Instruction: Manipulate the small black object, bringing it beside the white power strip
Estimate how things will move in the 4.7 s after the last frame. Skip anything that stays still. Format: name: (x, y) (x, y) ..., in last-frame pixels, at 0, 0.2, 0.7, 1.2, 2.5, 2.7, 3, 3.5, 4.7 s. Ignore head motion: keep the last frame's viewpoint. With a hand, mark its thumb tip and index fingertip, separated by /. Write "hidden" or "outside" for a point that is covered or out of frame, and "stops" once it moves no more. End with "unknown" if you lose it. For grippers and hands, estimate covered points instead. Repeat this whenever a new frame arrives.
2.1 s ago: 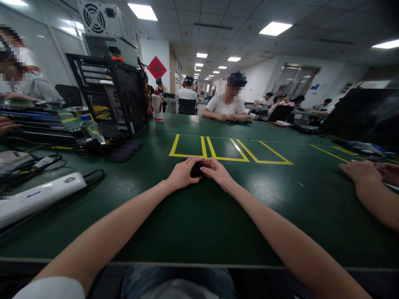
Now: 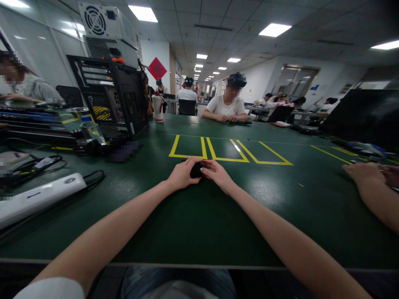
small black computer mouse: (197, 170) (197, 170) (197, 170) (197, 171) (197, 170) (197, 170) (197, 170) (197, 170) (197, 162)
left hand: (199, 178)/(203, 160) (199, 178)/(203, 160) (199, 178)/(204, 160) (199, 178)/(203, 160) (199, 178)/(203, 160) (198, 179)/(203, 160) (199, 178)/(203, 160) (199, 178)/(203, 160) (204, 166)/(200, 154)
right hand: (203, 169)/(202, 163) (202, 173)/(202, 164) (202, 172)/(202, 164) (202, 172)/(202, 163) (201, 175)/(203, 165) (202, 175)/(203, 165) (201, 173)/(201, 164) (202, 172)/(201, 163) (210, 172)/(211, 163)

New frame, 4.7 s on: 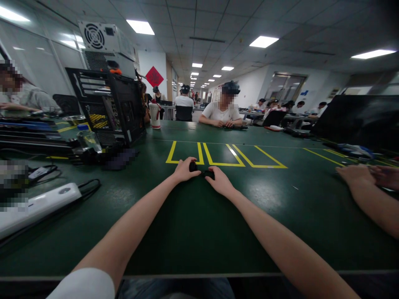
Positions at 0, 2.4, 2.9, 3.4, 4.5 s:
small black computer mouse: (193, 168) hidden hidden (65, 228) (196, 172)

